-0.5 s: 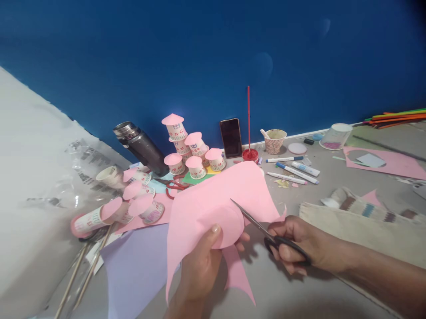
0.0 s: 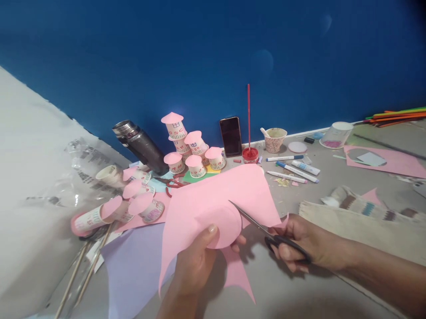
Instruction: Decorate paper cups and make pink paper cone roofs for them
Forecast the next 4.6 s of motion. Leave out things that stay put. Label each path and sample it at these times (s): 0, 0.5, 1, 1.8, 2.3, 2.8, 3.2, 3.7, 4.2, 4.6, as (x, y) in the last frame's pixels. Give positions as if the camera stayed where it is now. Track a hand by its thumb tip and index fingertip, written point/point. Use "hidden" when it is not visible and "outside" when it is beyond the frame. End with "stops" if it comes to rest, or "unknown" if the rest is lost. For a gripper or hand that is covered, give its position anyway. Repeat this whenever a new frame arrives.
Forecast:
black-handled scissors: (269, 234) (270, 238) (271, 238) (269, 240) (269, 240) (272, 239) (276, 243) stops
pink paper sheet: (215, 197) (217, 201) (219, 202) (222, 201) (223, 202) (210, 199) (216, 202) (218, 205) (220, 205) (223, 208)
pink paper circle: (221, 224) (221, 225) (224, 227) (221, 229) (222, 229) (214, 222) (217, 228) (220, 231) (219, 232) (223, 234)
left hand: (218, 223)/(235, 234) (218, 225)/(233, 240) (219, 226)/(238, 248) (210, 217)/(209, 215) (212, 219)/(213, 219) (211, 232)/(200, 218) (209, 229)/(200, 221) (213, 222)/(209, 222) (208, 216)/(213, 216) (214, 219)/(217, 222)
right hand: (273, 259)/(286, 259) (275, 264)/(290, 265) (277, 261)/(293, 267) (276, 266)/(291, 270) (275, 265)/(292, 269) (277, 260)/(288, 264) (285, 267)/(292, 265) (288, 267)/(291, 263) (285, 267)/(296, 266) (287, 267)/(296, 266)

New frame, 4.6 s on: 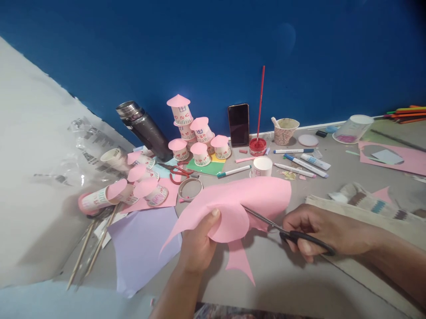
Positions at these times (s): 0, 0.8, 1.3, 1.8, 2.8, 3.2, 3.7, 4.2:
pink paper sheet: (228, 196) (230, 196) (232, 196) (233, 195) (233, 198) (234, 200) (235, 199) (239, 201)
pink paper circle: (228, 222) (233, 221) (233, 222) (234, 222) (233, 225) (234, 227) (235, 228) (237, 231)
left hand: (219, 206)/(222, 210) (223, 212)/(227, 207) (223, 211)/(226, 208) (225, 210)/(226, 202) (222, 211)/(225, 207) (223, 214)/(226, 208) (224, 215)/(227, 209) (229, 218)/(236, 209)
right hand: (292, 256)/(300, 256) (294, 252)/(299, 253) (291, 253)/(299, 253) (293, 253)/(299, 254) (292, 258)/(304, 256) (296, 262)/(306, 258) (298, 262)/(306, 253) (303, 265)/(311, 256)

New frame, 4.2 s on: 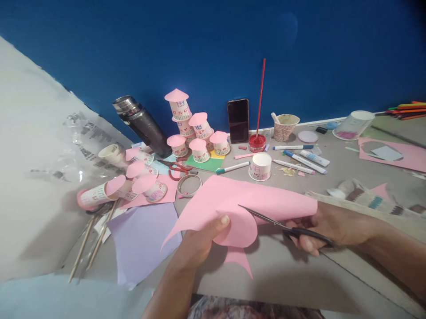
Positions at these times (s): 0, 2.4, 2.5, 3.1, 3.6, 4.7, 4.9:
black-handled scissors: (285, 228) hidden hidden (289, 236) (289, 236) (287, 240) (287, 239)
pink paper sheet: (238, 197) (245, 206) (246, 208) (246, 209) (247, 211) hidden hidden
pink paper circle: (236, 226) (241, 238) (242, 239) (242, 242) (242, 246) hidden hidden
left hand: (227, 213)/(234, 204) (235, 225)/(241, 215) (237, 227)/(246, 221) (242, 230)/(252, 244) (243, 234)/(262, 243) unknown

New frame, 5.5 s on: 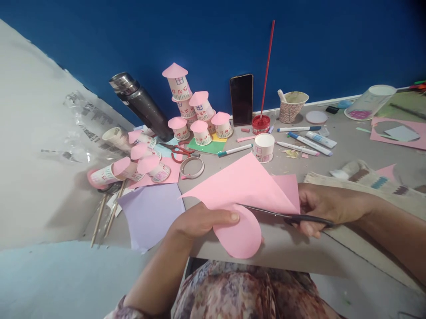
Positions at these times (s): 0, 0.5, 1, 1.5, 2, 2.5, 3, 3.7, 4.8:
black-handled scissors: (285, 216) (283, 212) (277, 207) stops
pink paper sheet: hidden (244, 181) (241, 174) (238, 168) (236, 169) (235, 172) (238, 174) (244, 177) (245, 172)
pink paper circle: hidden (235, 223) (231, 214) (228, 206) (225, 205) (222, 208) (226, 208) (230, 213) (234, 208)
right hand: (300, 240)/(305, 234) (296, 234)/(311, 233) (291, 225)/(301, 231) (288, 215)/(290, 231) (294, 218)/(293, 231) (295, 220)/(295, 232) (297, 220)/(296, 230) (296, 218)/(294, 230) (291, 218)/(292, 227)

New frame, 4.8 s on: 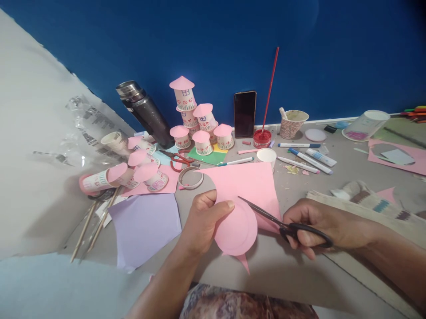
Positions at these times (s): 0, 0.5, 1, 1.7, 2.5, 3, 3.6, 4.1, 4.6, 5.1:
pink paper sheet: (248, 189) (248, 189) (247, 193) (248, 195) (250, 199) (254, 202) (258, 206) (259, 200) stops
pink paper circle: (236, 228) (236, 228) (233, 232) (233, 233) (230, 236) (230, 239) (231, 242) (230, 226) stops
left hand: (239, 203)/(237, 205) (238, 204)/(235, 206) (236, 207)/(231, 212) (236, 208)/(230, 215) (234, 213)/(227, 219) (236, 217)/(228, 222) (238, 222)/(236, 225) (235, 212)/(224, 216) (233, 211)/(220, 216) (233, 212)/(218, 216)
right hand: (298, 243)/(296, 252) (296, 240)/(301, 252) (296, 245)/(302, 254) (292, 249)/(299, 252) (290, 251)/(301, 254) (291, 252)/(301, 255) (293, 261)/(304, 259) (293, 248)/(300, 251) (295, 247)/(299, 252) (296, 249)/(296, 256)

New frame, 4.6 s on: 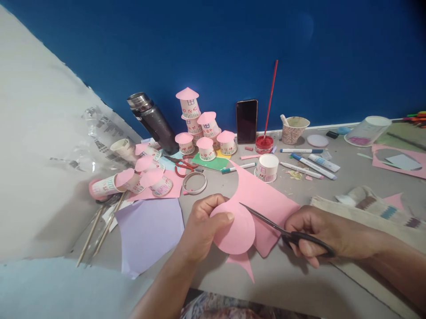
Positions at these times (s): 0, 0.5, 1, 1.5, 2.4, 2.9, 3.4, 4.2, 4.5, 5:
black-handled scissors: (285, 233) (285, 232) (285, 232) (286, 232) (287, 237) (286, 239) (287, 240) (288, 244) (287, 245) (283, 206)
pink paper sheet: (264, 205) (265, 206) (265, 205) (265, 208) (268, 216) (268, 220) (268, 223) (268, 237) (270, 243) (273, 249)
pink paper circle: (233, 228) (235, 228) (234, 227) (234, 228) (237, 237) (235, 241) (235, 244) (234, 249) (234, 250) (244, 221)
left hand: (236, 215)/(224, 220) (237, 216)/(222, 220) (236, 215)/(222, 218) (236, 216)/(222, 217) (240, 224)/(228, 224) (240, 229)/(225, 225) (243, 233)/(225, 226) (242, 240)/(226, 231) (243, 240)/(226, 231) (250, 211)/(239, 212)
right hand: (299, 252)/(305, 259) (301, 255)/(301, 264) (299, 256)/(305, 259) (298, 255)/(305, 257) (298, 262)/(304, 262) (300, 265)/(306, 264) (297, 267)/(309, 265) (303, 272)/(308, 268) (300, 271)/(308, 268) (284, 223)/(300, 230)

